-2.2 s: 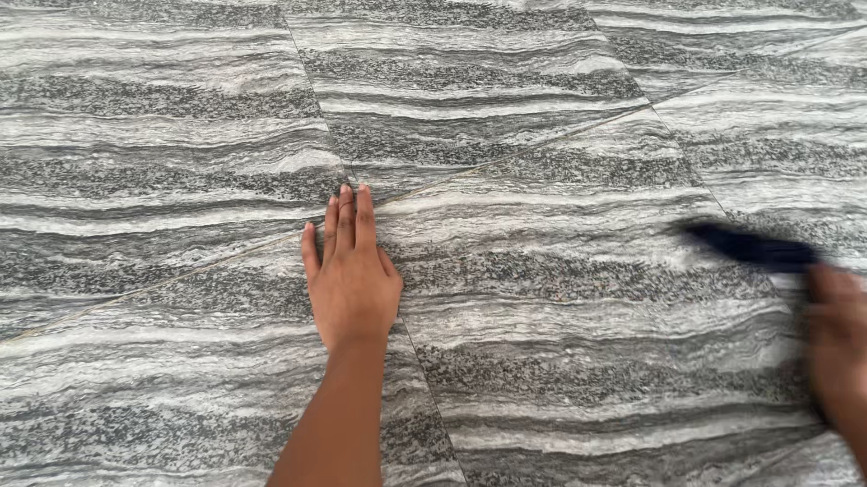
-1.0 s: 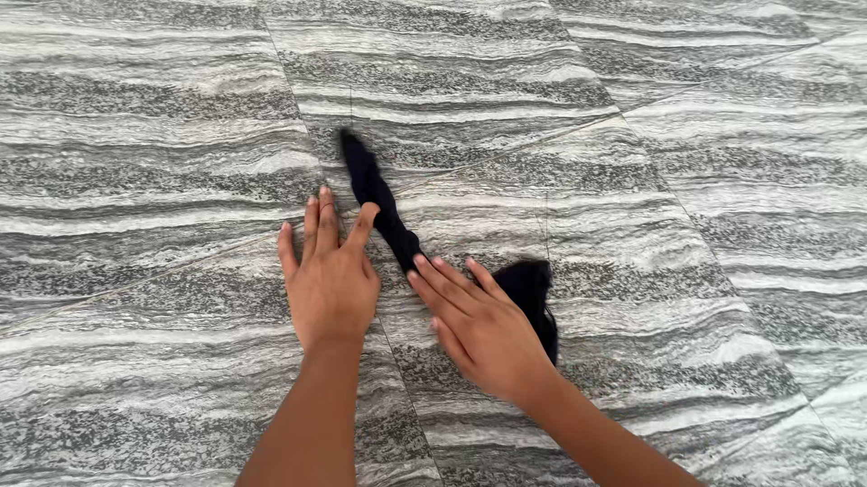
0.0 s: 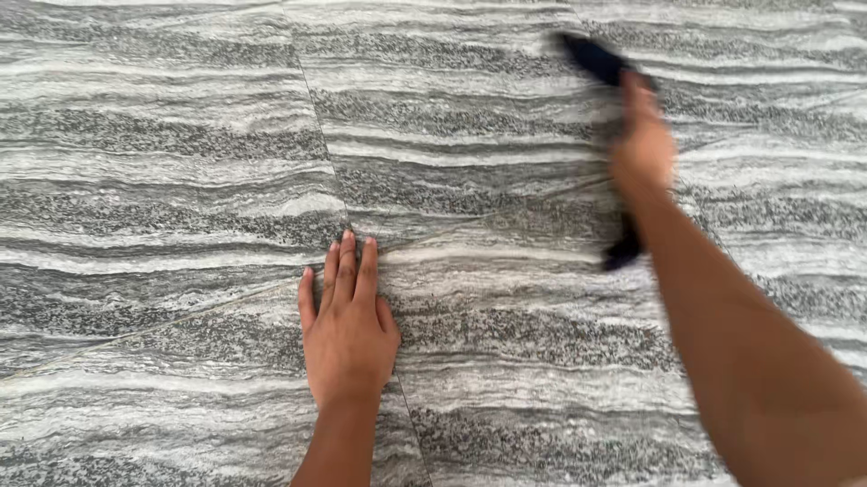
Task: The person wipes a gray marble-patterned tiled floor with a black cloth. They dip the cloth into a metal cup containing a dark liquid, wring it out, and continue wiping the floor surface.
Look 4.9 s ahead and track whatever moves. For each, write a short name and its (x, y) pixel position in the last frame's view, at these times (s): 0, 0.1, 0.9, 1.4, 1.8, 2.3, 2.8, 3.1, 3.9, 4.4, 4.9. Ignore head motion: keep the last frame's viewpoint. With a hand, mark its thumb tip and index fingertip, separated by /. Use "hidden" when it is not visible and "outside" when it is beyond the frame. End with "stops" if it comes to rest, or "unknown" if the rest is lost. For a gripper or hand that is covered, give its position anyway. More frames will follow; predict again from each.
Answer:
dark navy-black cloth: (620, 122) (731, 100) (570, 348) (660, 200) (859, 421) (475, 319) (691, 227) (823, 361) (540, 276) (834, 316) (621, 391)
left hand: (376, 297)/(370, 237) (376, 297)/(371, 236) (380, 289)/(369, 236) (378, 291)/(371, 237) (378, 291)/(369, 237) (376, 282)/(370, 238) (378, 284)/(371, 239) (380, 283)/(370, 239) (376, 283)/(370, 239) stops
right hand: (627, 138)/(638, 73) (718, 165)/(752, 103) (548, 423)/(546, 354) (629, 223)/(622, 160) (791, 411)/(813, 361) (438, 366)/(434, 296) (650, 223)/(640, 174) (777, 388)/(779, 336) (504, 296)/(461, 262) (783, 315)/(767, 268) (562, 458)/(549, 378)

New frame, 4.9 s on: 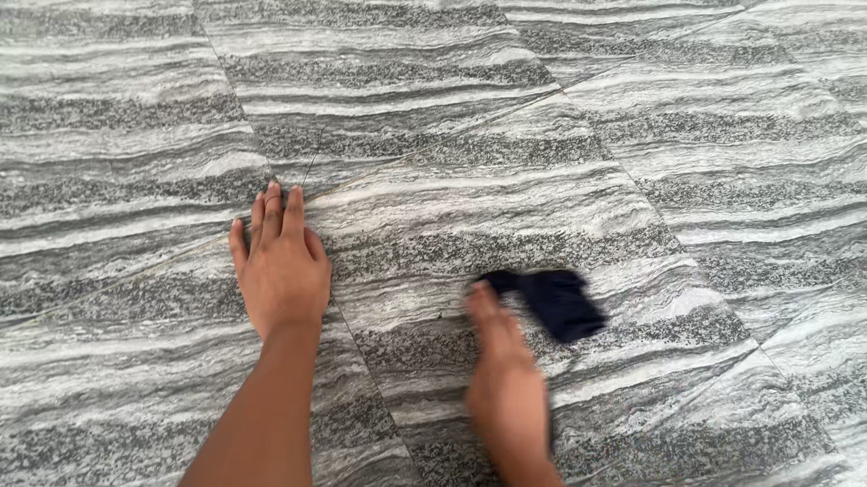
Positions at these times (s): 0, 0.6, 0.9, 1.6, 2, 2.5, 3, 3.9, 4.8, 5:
dark navy-black cloth: (542, 292) (518, 158) (646, 89) (325, 417) (275, 309) (560, 208) (386, 375) (676, 188) (654, 381) (720, 147)
left hand: (304, 226)/(295, 190) (298, 230)/(292, 191) (221, 264)/(222, 225) (21, 378)/(7, 323) (94, 388)/(69, 340) (90, 389)/(74, 342) (95, 384)/(79, 337) (90, 394)/(75, 346) (301, 207)/(268, 175) (406, 260)/(366, 225)
right hand: (500, 360)/(481, 293) (519, 197)/(468, 175) (627, 123)/(598, 90) (296, 478)/(265, 411) (251, 342)/(202, 294) (520, 207)/(514, 154) (375, 466)/(353, 422) (636, 214)/(633, 170) (694, 282)/(732, 254) (656, 155)/(673, 132)

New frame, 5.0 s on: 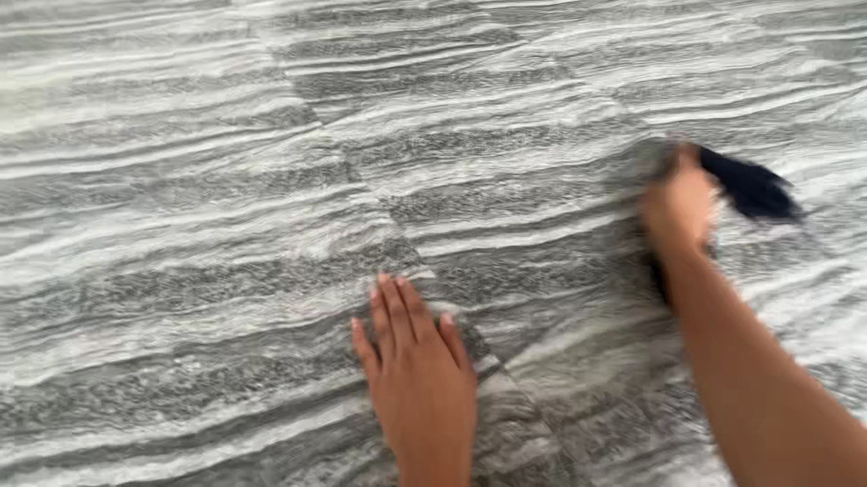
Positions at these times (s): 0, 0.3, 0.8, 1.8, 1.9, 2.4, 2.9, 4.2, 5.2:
dark navy-black cloth: (729, 176) (540, 166) outside (683, 354) (820, 362) (766, 333) (717, 307) (575, 287) (638, 264)
left hand: (440, 318)/(394, 286) (524, 352)/(478, 312) (683, 337)/(644, 311) (634, 404)/(597, 377) (641, 392)/(605, 360) (648, 359)/(609, 326) (682, 431)/(633, 389) outside outside
right hand: (667, 189)/(678, 166) (513, 220)/(488, 170) outside (748, 401)/(701, 407) outside/(825, 401) (820, 302)/(787, 259) (710, 379)/(669, 329) (525, 297)/(477, 280) (572, 245)/(548, 210)

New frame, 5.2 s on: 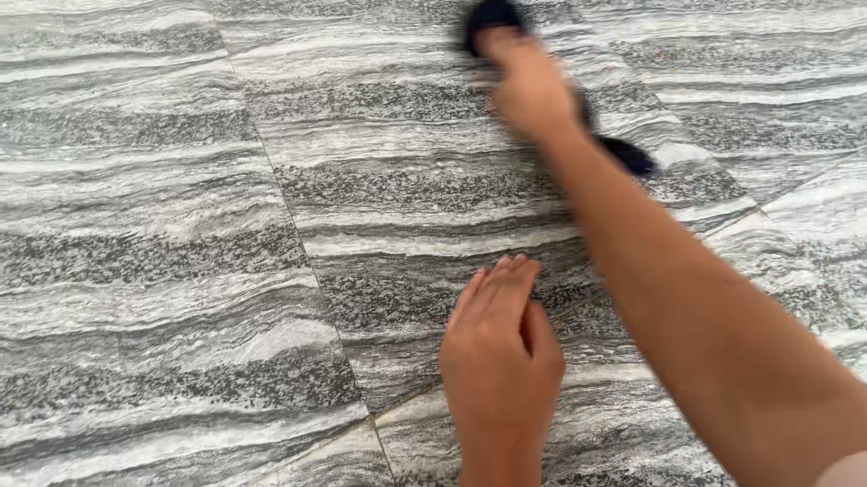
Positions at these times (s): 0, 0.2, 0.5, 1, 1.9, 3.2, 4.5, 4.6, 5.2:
dark navy-black cloth: (583, 108) (469, 152) (576, 320) (801, 196) outside outside outside outside (377, 59)
left hand: (517, 296)/(524, 259) (458, 298)/(470, 273) (441, 296)/(469, 298) (450, 294)/(477, 296) (446, 284)/(471, 269) (460, 280)/(476, 255) (458, 291)/(476, 265) (461, 280)/(478, 254) (249, 130)/(251, 88)
right hand: (513, 81)/(489, 36) (414, 174)/(350, 149) (646, 388)/(577, 379) (801, 134)/(790, 83) outside outside unknown

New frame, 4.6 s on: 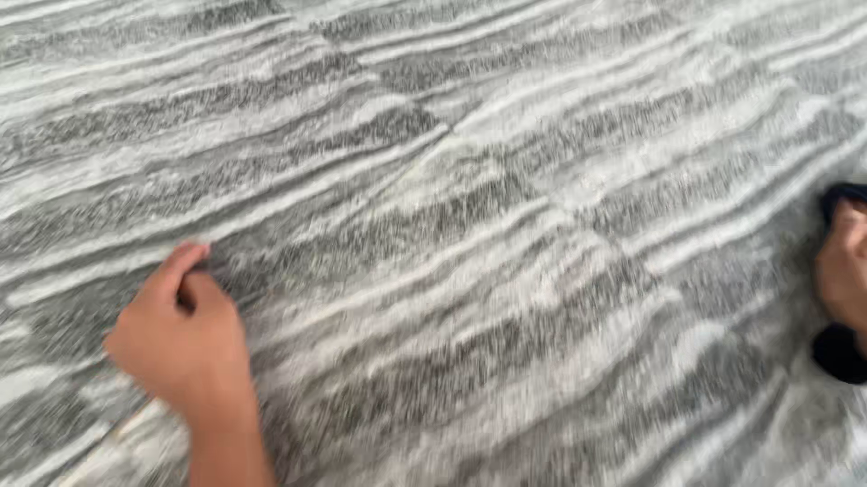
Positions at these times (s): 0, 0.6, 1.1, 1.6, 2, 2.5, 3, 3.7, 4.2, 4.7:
dark navy-black cloth: (840, 345) (4, 88) (254, 150) (326, 8) (6, 129) (319, 141) (156, 20) (359, 135) (159, 133) (276, 241)
left hand: (180, 274)/(192, 244) outside outside (7, 243)/outside (9, 231)/outside outside outside outside outside outside
right hand: (815, 207)/(828, 198) outside (268, 206)/(273, 177) (290, 38)/(315, 26) outside (310, 160)/(320, 139) (121, 53)/(152, 50) (362, 152)/(373, 131) (47, 103)/(75, 85) (298, 245)/(287, 218)

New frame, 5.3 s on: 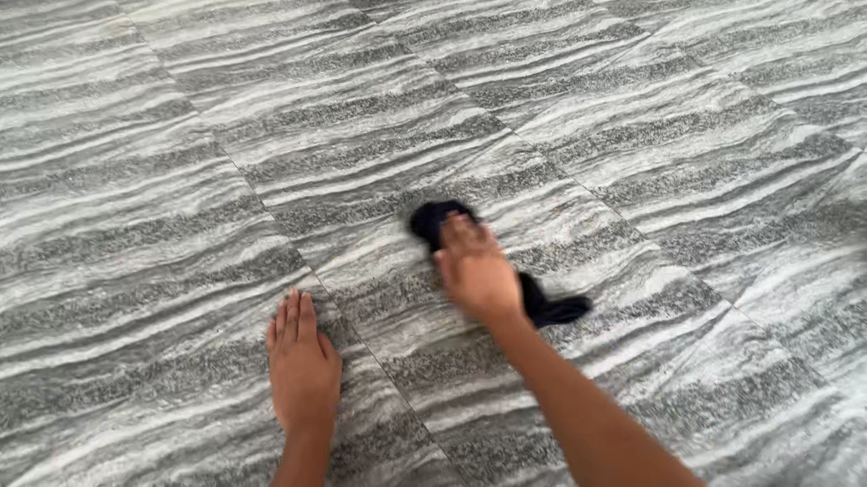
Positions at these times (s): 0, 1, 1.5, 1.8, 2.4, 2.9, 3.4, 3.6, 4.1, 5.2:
dark navy-black cloth: (518, 281) (857, 343) outside outside hidden hidden outside outside outside outside
left hand: (317, 331)/(301, 295) outside/(845, 292) outside outside outside outside outside outside outside outside
right hand: (446, 256)/(455, 228) outside/(855, 303) outside outside outside outside outside outside outside/(864, 300) (831, 330)/(831, 329)

